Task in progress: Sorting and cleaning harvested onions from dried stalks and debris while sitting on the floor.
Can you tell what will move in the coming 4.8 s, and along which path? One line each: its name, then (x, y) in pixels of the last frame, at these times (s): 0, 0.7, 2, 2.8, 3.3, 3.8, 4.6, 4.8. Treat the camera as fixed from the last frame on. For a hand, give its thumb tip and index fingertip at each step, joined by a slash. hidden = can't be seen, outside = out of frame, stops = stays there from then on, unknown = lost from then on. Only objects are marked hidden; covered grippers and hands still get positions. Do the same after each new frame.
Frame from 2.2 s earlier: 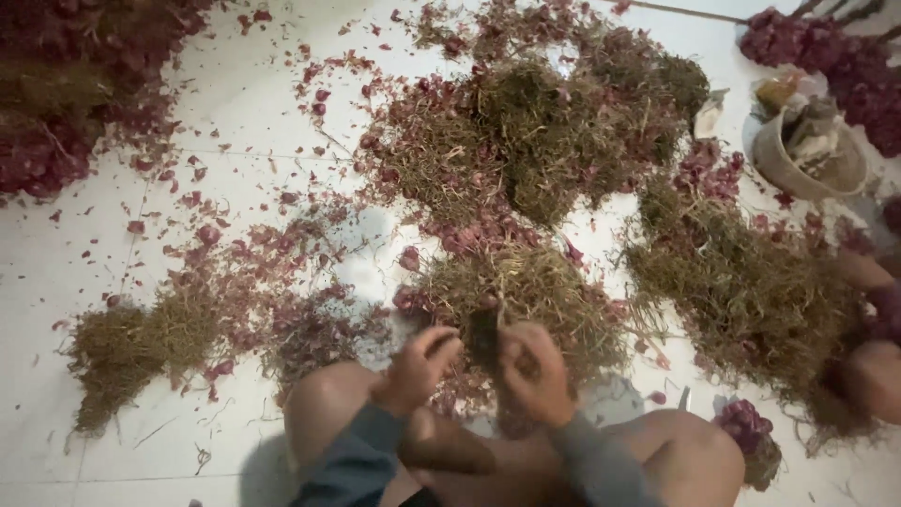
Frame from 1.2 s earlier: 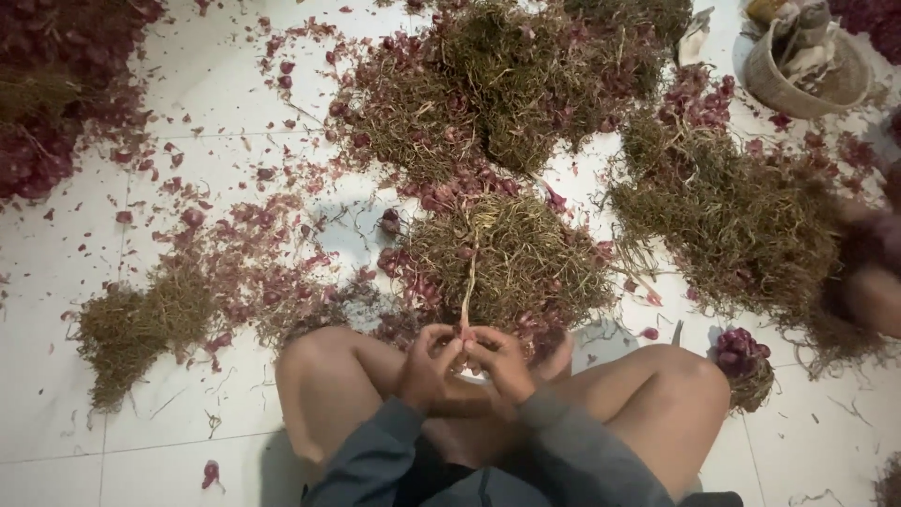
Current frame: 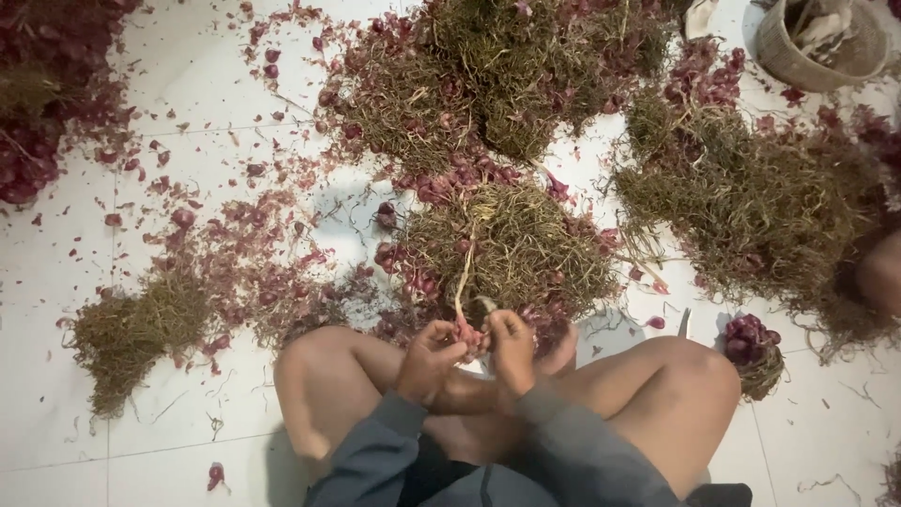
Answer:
red onion with long dry stalk: (465, 332) (464, 339) (460, 333) (591, 290) (568, 235) (585, 207) hidden hidden
left hand: (471, 346)/(462, 333) (475, 354)/(462, 337) (460, 349)/(455, 333) (457, 330)/(443, 307) (421, 274)/(408, 262) (458, 276)/(447, 241) (450, 278)/(453, 272) (436, 278)/(437, 274)
right hand: (490, 314)/(483, 320) (468, 330)/(464, 340) (492, 302)/(482, 298) (615, 269)/(601, 264) (576, 224)/(568, 223) (609, 178)/(606, 178) (456, 201)/(468, 151) (477, 198)/(474, 171)

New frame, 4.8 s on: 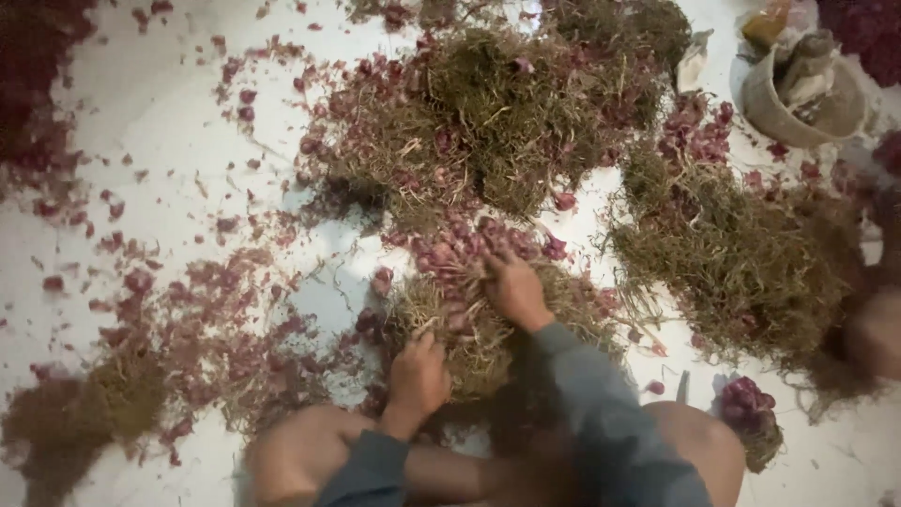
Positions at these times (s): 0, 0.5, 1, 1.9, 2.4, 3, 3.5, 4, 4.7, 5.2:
heap of red onions with dried stalks: (493, 303) (514, 309) (559, 324) stops
clump of dried stalks: (425, 327) (367, 314) (361, 322) (348, 319) stops
small bunch of red onions: hidden hidden hidden hidden (492, 391) (448, 419) (454, 421) (458, 426) (444, 425) (446, 435)
left hand: (436, 367)/(438, 363) (386, 353)/(379, 348) (396, 337)/(401, 323) (456, 366)/(456, 354) (496, 407)/(490, 390) (463, 420)/(464, 411) (469, 430)/(458, 400) (486, 440)/(467, 408) (459, 414)/(454, 407) (462, 435)/(457, 432)
right hand: (482, 275)/(478, 247) (558, 282)/(558, 252) (576, 286)/(583, 271) (509, 334)/(531, 325) (487, 402)/(499, 396) (503, 406)/(513, 376) (459, 438)/(457, 409) (466, 428)/(470, 425) (478, 486)/(478, 484) (502, 415)/(505, 378)

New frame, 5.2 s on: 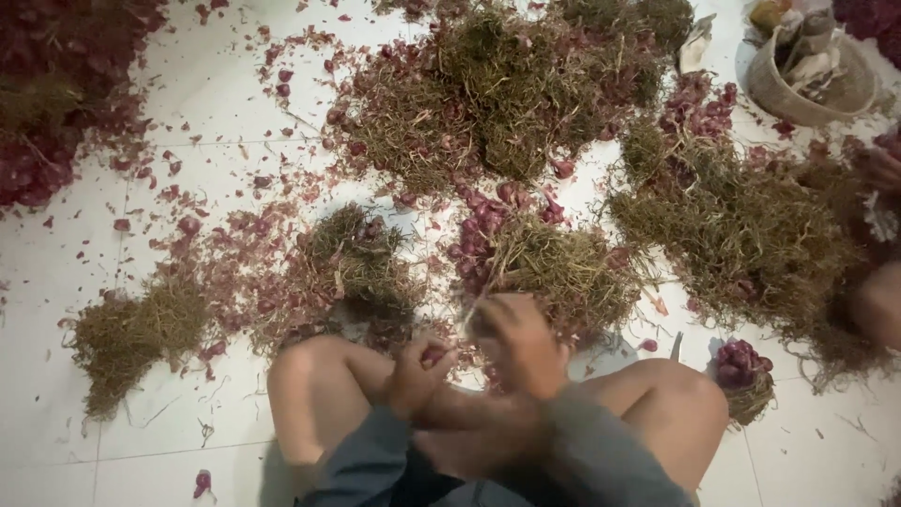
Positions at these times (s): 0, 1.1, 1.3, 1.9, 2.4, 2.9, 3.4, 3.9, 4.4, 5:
small bunch of red onions: (435, 353) (439, 375) (441, 372) (403, 331) (406, 325) (397, 322) (457, 334) (455, 339) (462, 339) (450, 335)
left hand: (450, 357)/(446, 355) (432, 360)/(439, 363) (433, 351)/(436, 361) (429, 334)/(413, 311) (431, 321)/(421, 317) (413, 320)/(409, 316) (473, 339)/(472, 321) (468, 338)/(465, 338) (458, 328)/(462, 330) (466, 333)/(464, 326)
right hand: (484, 336)/(485, 301) (453, 382)/(444, 372) (443, 389)/(458, 385) (508, 322)/(504, 321) (476, 353)/(473, 347) (501, 270)/(494, 259) (485, 328)/(475, 324) (460, 354)/(455, 333) (467, 334)/(474, 337) (489, 314)/(488, 291)

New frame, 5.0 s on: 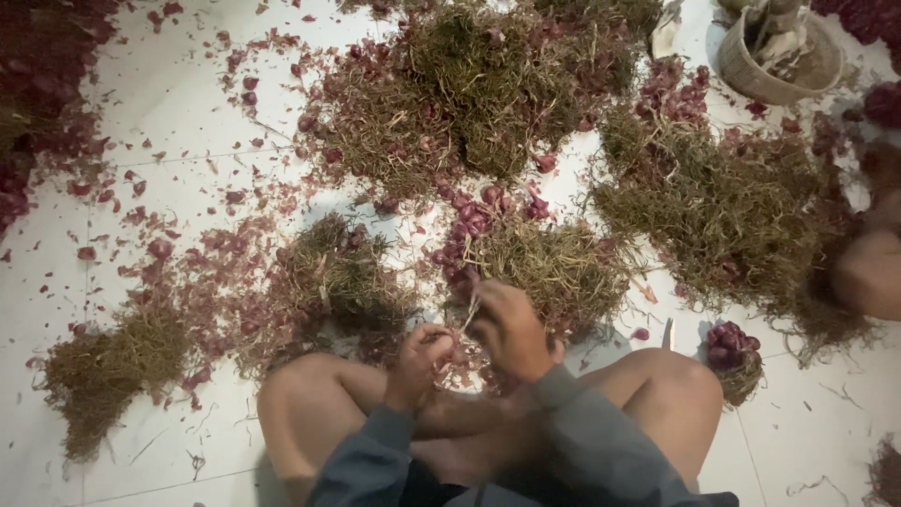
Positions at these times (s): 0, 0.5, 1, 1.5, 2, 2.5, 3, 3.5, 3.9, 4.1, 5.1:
small bunch of red onions: (442, 342) (435, 341) (422, 364) (424, 359) (428, 353) (437, 350) (426, 336) (393, 319) (312, 302) (351, 301) (420, 320)
left hand: (458, 339)/(455, 331) (438, 359)/(432, 349) (436, 374)/(427, 366) (436, 358)/(441, 351) (420, 330)/(435, 330) (420, 329)/(431, 325) (429, 336)/(454, 337) (390, 322)/(408, 308) (307, 311)/(337, 312) (352, 299)/(384, 308) (435, 325)/(455, 335)
right hand: (480, 318)/(477, 295) (505, 272)/(498, 264) (545, 247)/(538, 235) (435, 374)/(424, 330) (440, 361)/(433, 350) (455, 350)/(453, 356) (447, 360)/(441, 355) (441, 368)/(425, 346) (502, 333)/(500, 325) (449, 281)/(446, 257) (475, 323)/(481, 317)

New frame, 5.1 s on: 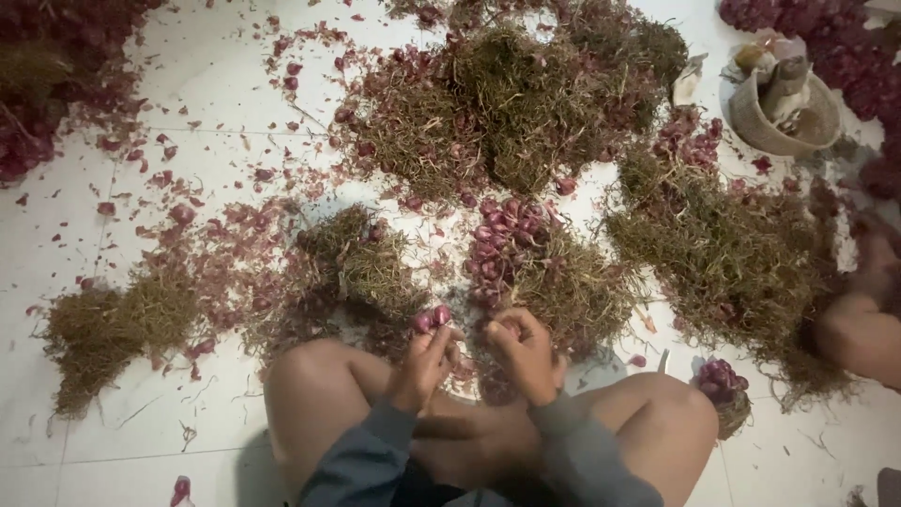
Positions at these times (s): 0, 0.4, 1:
small bunch of red onions: (431, 320) (445, 325) (450, 333)
left hand: (446, 326)/(463, 339) (464, 324)/(466, 355) (478, 347)/(480, 371)
right hand: (487, 328)/(493, 323) (474, 328)/(466, 323) (466, 329)/(462, 314)

